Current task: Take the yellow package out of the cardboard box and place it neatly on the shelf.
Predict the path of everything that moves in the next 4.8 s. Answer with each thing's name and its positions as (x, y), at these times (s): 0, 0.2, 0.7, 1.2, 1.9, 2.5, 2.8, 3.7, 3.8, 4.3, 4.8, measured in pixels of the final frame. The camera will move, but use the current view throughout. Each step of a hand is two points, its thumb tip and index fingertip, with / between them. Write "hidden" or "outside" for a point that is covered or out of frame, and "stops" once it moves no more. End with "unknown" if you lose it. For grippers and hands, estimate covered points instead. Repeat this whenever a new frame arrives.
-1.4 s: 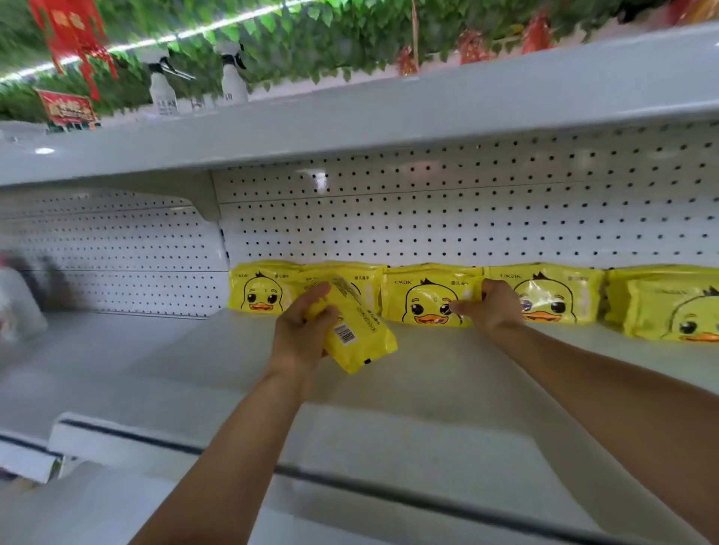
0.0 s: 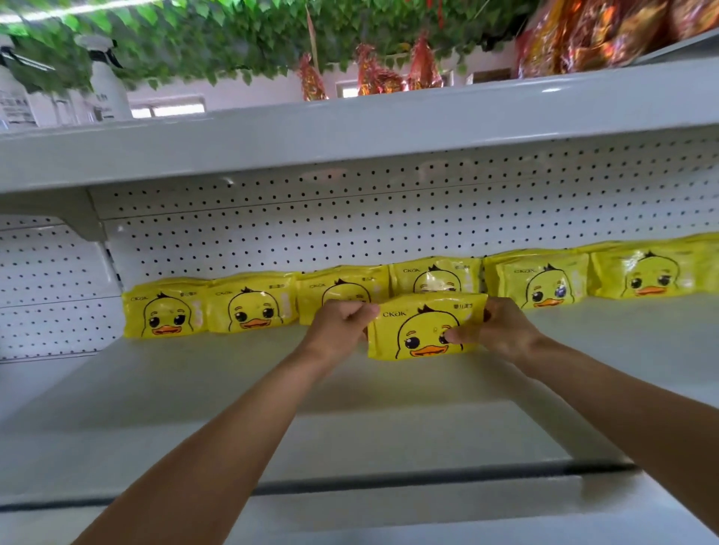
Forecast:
yellow duck package: (427, 327) (437, 309) (432, 290) (432, 288) (440, 286) stops
left hand: (376, 304)/(370, 330) (382, 307)/(368, 270) (357, 309)/(363, 261) (367, 298)/(358, 258) (607, 384)/(595, 338) outside outside outside outside outside outside
right hand: (442, 339)/(461, 330) (454, 317)/(479, 282) (451, 290)/(467, 256) (453, 289)/(468, 254) outside unknown

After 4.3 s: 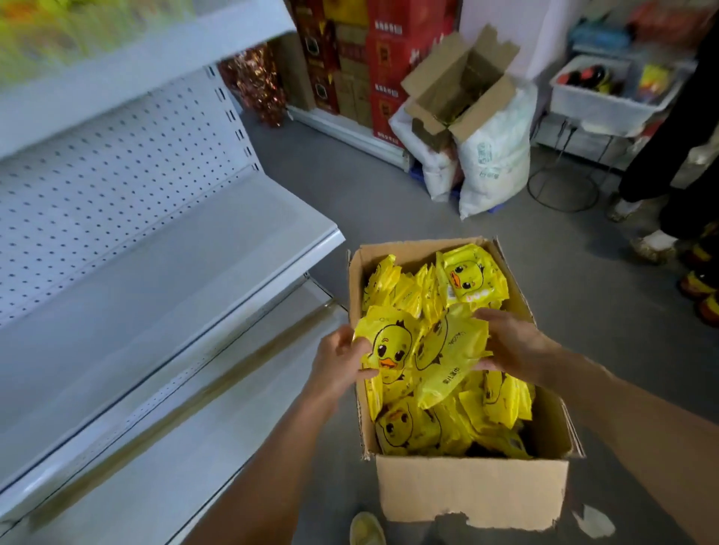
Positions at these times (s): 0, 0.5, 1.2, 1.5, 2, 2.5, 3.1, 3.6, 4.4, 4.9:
yellow duck package: (449, 354) (319, 371) hidden hidden hidden hidden hidden hidden hidden hidden
yellow duck package: (388, 340) (226, 367) hidden hidden hidden hidden hidden hidden hidden hidden
left hand: (370, 344)/(367, 344) (257, 346)/(275, 317) outside unknown
right hand: (467, 331)/(452, 321) (343, 276)/(328, 282) outside unknown

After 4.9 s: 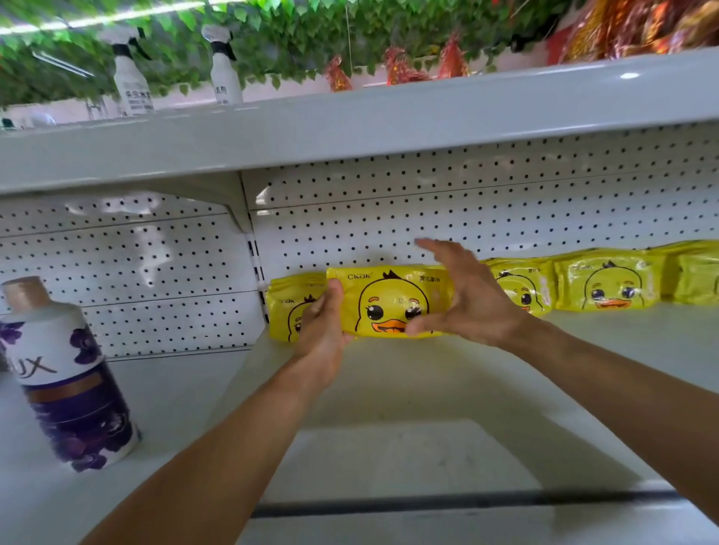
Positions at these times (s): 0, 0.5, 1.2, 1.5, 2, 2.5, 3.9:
yellow duck package: (297, 311) (310, 306) (311, 307) (314, 307) (344, 315) stops
yellow duck package: (390, 301) (407, 321) (406, 311) (399, 308) (389, 295) stops
left hand: (335, 274)/(341, 289) (342, 335)/(343, 277) (335, 341)/(335, 284) (360, 314)/(349, 269) outside unknown
right hand: (403, 331)/(414, 239) (424, 345)/(402, 281) (420, 333)/(403, 279) (434, 317)/(425, 272) outside unknown

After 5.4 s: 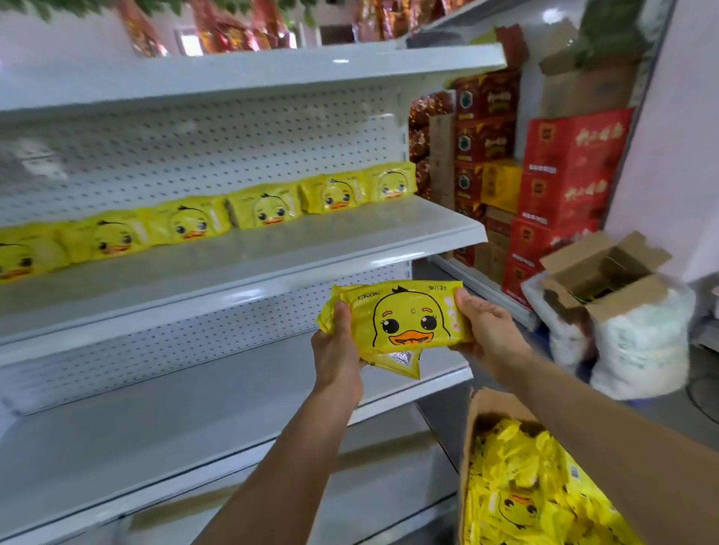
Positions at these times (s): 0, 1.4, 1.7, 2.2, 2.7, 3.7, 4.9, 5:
yellow duck package: (402, 317) (55, 244) (77, 235) (2, 209) (2, 209) (84, 228) (79, 236) (79, 236)
yellow duck package: (376, 351) outside outside (12, 238) (112, 233) (183, 223) (180, 233) (176, 228)
left hand: (343, 301)/(352, 315) outside outside outside (56, 229)/(68, 231) (117, 252)/(105, 209) (141, 232)/(148, 235) (137, 220)/(141, 227)
right hand: (457, 292)/(446, 307) (108, 252)/(122, 240) (113, 246)/(137, 235) (32, 240)/(37, 231) (143, 204)/(138, 231) (192, 231)/(225, 209) (204, 253)/(206, 228) (202, 230)/(204, 222)

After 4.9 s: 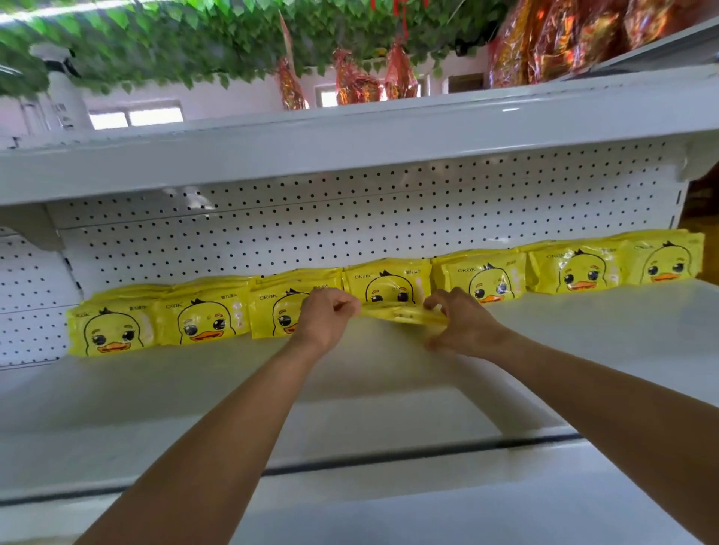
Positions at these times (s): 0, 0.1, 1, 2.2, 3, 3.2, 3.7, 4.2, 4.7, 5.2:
yellow duck package: (402, 316) (398, 308) (387, 292) stops
left hand: (353, 307)/(359, 312) (350, 291)/(355, 302) (351, 281)/(342, 269) outside outside outside outside outside outside outside
right hand: (427, 345)/(425, 308) (425, 313)/(429, 302) (420, 276)/(421, 254) outside outside outside outside outside outside outside

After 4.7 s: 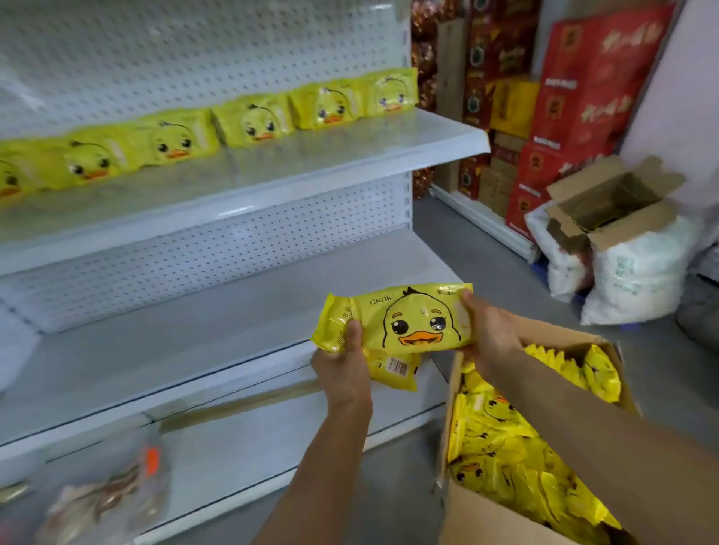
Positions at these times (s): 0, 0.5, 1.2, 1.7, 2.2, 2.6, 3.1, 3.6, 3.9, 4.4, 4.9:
yellow duck package: (413, 319) (146, 307) outside outside outside outside outside outside outside outside outside
yellow duck package: (365, 346) (71, 374) outside outside outside outside outside outside outside outside outside
left hand: (356, 319)/(358, 328) (127, 335)/(132, 322) outside outside outside outside outside outside outside outside outside
right hand: (460, 292)/(456, 299) (225, 256)/(212, 269) outside outside outside outside outside outside outside outside outside/(27, 153)

